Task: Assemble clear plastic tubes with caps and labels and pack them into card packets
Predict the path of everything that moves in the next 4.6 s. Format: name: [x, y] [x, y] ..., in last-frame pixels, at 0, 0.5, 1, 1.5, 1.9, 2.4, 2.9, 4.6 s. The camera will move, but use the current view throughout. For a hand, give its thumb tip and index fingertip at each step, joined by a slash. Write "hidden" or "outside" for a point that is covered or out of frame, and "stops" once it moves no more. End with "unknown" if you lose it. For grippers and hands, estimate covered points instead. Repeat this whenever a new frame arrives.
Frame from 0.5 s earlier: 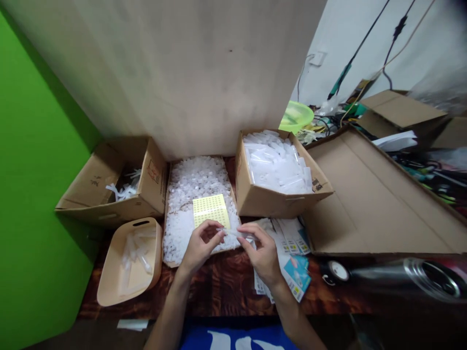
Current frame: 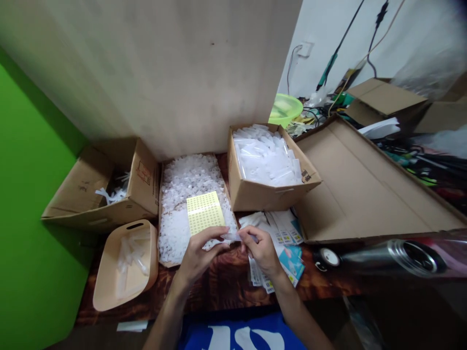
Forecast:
clear plastic tube: [236, 236] [242, 244] [244, 245] [282, 239] [287, 243] [264, 239] [225, 255] hidden
white and blue card packet: [281, 253] [281, 253] [281, 253] [281, 253] [265, 261] [240, 294] [205, 300] [105, 305]
thin white adhesive backing strip: hidden hidden hidden hidden hidden [253, 249] hidden [108, 270]
left hand: [225, 243]/[226, 231] [230, 242]/[234, 250] [235, 247]/[237, 249] [257, 245]/[244, 245] [247, 238]/[243, 241] [239, 260]/[230, 249] [208, 256]/[206, 250] [117, 291]/[124, 282]
right hand: [239, 232]/[236, 239] [238, 245]/[236, 242] [242, 242]/[240, 244] [275, 238]/[274, 234] [282, 245]/[279, 238] [259, 243]/[261, 230] [224, 255]/[212, 265] [106, 273]/[114, 264]

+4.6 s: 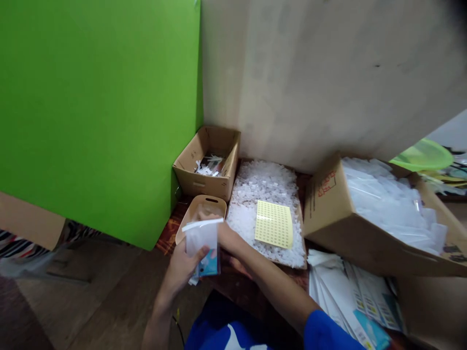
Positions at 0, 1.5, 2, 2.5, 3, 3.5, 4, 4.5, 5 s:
white and blue card packet: [203, 249] outside [341, 336] [347, 282] [324, 258] [336, 278] [333, 285] [341, 259] [358, 295]
thin white adhesive backing strip: [202, 224] hidden [301, 272] [314, 266] [279, 231] [299, 248] [312, 264] [305, 241] [304, 256]
left hand: [211, 244]/[204, 239] [258, 289]/[250, 270] [293, 293]/[285, 288] [293, 271]/[287, 268] [280, 247]/[276, 243] [284, 256]/[277, 259] [288, 262]/[284, 266] [285, 271]/[302, 251] [302, 264]/[309, 266]
right hand: [194, 224]/[198, 221] outside/[260, 330] [359, 276]/[371, 262] [346, 275]/[303, 260] [318, 257]/[315, 253] [312, 256]/[311, 254] [306, 263]/[295, 270] [309, 246]/[295, 248] [300, 265]/[287, 252]

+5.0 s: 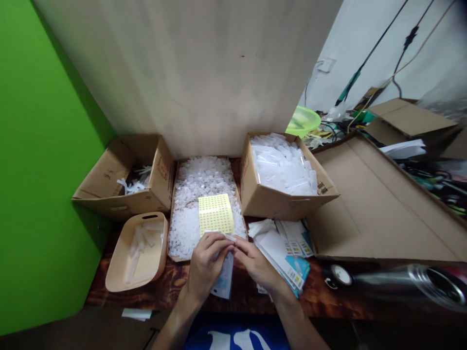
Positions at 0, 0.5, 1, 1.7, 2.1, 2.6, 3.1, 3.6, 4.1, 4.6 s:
white and blue card packet: [223, 270] [217, 276] [215, 271] [220, 270] [219, 271] [210, 266] [223, 260] [227, 247] [221, 254] [231, 267]
thin white adhesive backing strip: [231, 237] [225, 239] [224, 237] [229, 236] [227, 234] [201, 225] hidden hidden hidden hidden
left hand: [230, 245]/[235, 245] [224, 244]/[230, 243] [222, 241]/[227, 241] [228, 239]/[232, 241] [227, 239]/[231, 238] [199, 216]/[200, 223] [146, 156]/[141, 162] [232, 257]/[234, 237] [215, 253]/[215, 244] [219, 273]/[228, 271]
right hand: [228, 248]/[217, 241] [227, 248]/[218, 255] [225, 245]/[216, 250] [231, 244]/[223, 252] [229, 243]/[220, 248] [219, 238]/[208, 239] [239, 231]/[229, 228] [247, 238]/[239, 229] [240, 245]/[238, 234] [248, 264]/[245, 265]

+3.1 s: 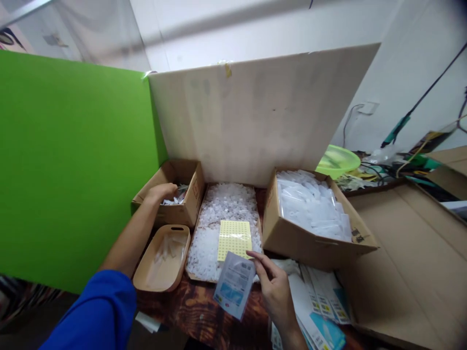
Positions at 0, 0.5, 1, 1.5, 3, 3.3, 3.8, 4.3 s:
white and blue card packet: [235, 285] [241, 270] [235, 275] [242, 293] [246, 337] [245, 337] [248, 344] outside
left hand: [188, 176]/[184, 180] [244, 282]/[249, 261] [229, 273]/[230, 263] [230, 296]/[239, 295] outside outside [217, 342]/outside outside
right hand: [254, 258]/[246, 253] [262, 267]/[255, 256] [254, 272]/[253, 260] [260, 295]/[257, 296] outside outside outside outside

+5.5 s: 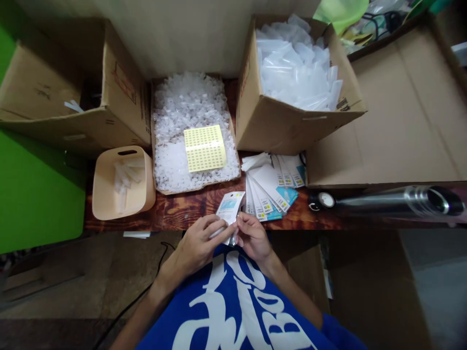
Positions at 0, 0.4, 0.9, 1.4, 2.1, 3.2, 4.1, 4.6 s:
white and blue card packet: [228, 214] [228, 210] [235, 209] [414, 302] hidden hidden hidden hidden
clear plastic tube: hidden hidden hidden hidden [287, 99] [238, 182] [232, 177] [223, 170]
left hand: [217, 236]/[237, 226] [218, 236]/[240, 229] [208, 221]/[195, 224] [199, 194]/[194, 206] [215, 179]/[219, 180] [213, 168]/[213, 162] [216, 170]/[216, 172] [213, 167]/[214, 169]
right hand: [237, 219]/[237, 230] [240, 212]/[238, 224] [253, 229]/[249, 232] [356, 275]/[356, 298] [286, 103]/[289, 102] [229, 182]/[226, 178] [225, 178]/[225, 178] [219, 168]/[219, 171]

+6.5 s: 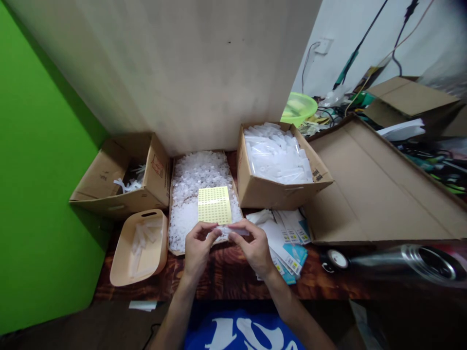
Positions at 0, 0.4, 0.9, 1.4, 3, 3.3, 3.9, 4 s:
clear plastic tube: [236, 231] [239, 233] [252, 241] [306, 236] hidden hidden hidden hidden
white and blue card packet: [282, 243] [282, 243] [282, 243] [282, 243] [113, 297] [108, 302] [161, 280] [173, 280]
capped clear plastic tube: hidden hidden hidden hidden hidden hidden [188, 236] [200, 235]
left hand: [221, 230]/[218, 228] [222, 233]/[226, 235] [236, 243]/[243, 241] [266, 239]/[254, 239] [112, 290]/[124, 276] [104, 297]/[120, 279] [178, 282]/[182, 257] [185, 278]/[190, 252]
right hand: [229, 231]/[227, 229] [234, 231]/[231, 231] [248, 234]/[246, 241] [299, 235]/[300, 229] [131, 258]/[132, 256] [100, 265]/[116, 260] [183, 243]/[188, 237] [199, 247]/[196, 260]

